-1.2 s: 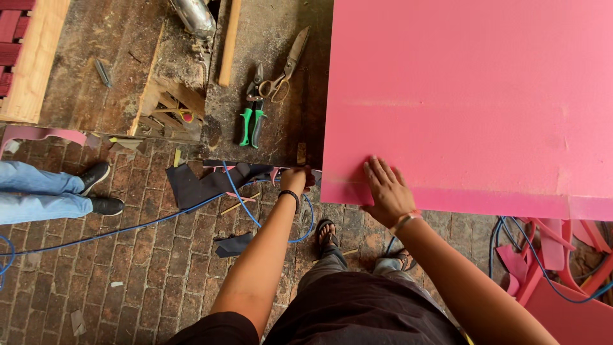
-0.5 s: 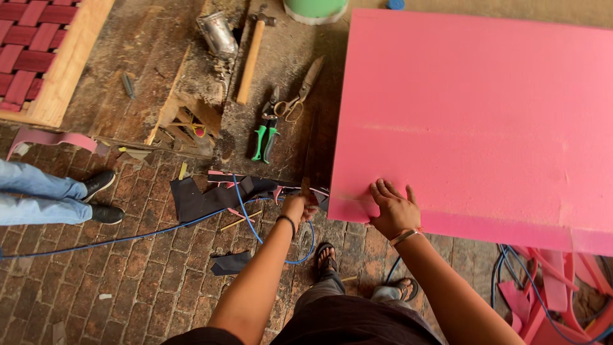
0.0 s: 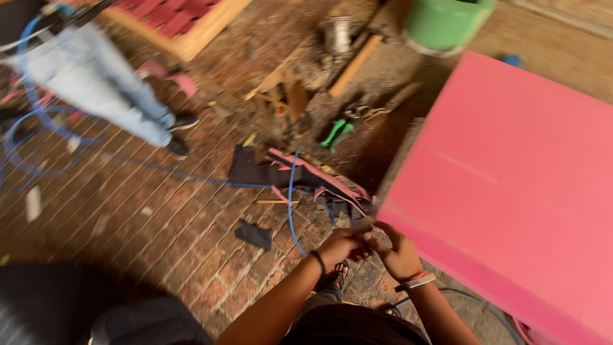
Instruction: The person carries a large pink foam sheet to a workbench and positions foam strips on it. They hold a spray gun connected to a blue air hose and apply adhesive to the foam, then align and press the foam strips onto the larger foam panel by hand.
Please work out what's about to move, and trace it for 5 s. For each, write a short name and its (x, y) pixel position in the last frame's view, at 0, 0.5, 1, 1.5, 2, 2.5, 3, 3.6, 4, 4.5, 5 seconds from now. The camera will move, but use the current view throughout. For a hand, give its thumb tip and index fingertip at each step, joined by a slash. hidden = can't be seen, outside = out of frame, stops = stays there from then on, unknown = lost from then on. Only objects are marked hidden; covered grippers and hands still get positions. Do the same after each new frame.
long dark metal hacksaw blade: (395, 173) (444, 182) (476, 193) (472, 195) (543, 220) (557, 234) (610, 305) outside outside outside outside
left hand: (366, 236)/(371, 244) (396, 281)/(389, 235) (422, 270)/(424, 213) (425, 273)/(425, 218) (509, 284)/(481, 249) (492, 261)/(474, 247) (519, 295)/(508, 272) outside outside outside outside
right hand: (368, 237)/(374, 221) (437, 246)/(431, 237) (485, 235)/(484, 245) (488, 234)/(489, 248) (566, 266)/(556, 272) (585, 284)/(578, 291) outside outside outside outside outside

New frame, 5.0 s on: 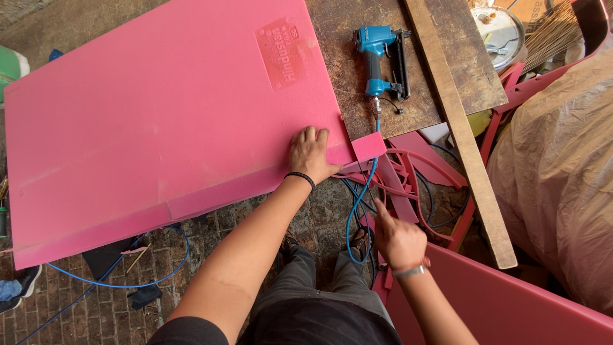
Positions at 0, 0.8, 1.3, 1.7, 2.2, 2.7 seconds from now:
long dark metal hacksaw blade: (362, 172) (365, 178) (384, 173) (295, 183) (259, 244) (286, 253)
left hand: (338, 168)/(324, 131) (329, 175)/(321, 122) (286, 214)/(296, 173) (278, 224)/(272, 194) (308, 227)/(314, 231) (318, 211)/(318, 206)
right hand: (375, 215)/(376, 196) (375, 218)/(377, 201) (381, 242)/(394, 230) (362, 203)/(357, 195) (266, 219)/(257, 222) (284, 235)/(280, 234)

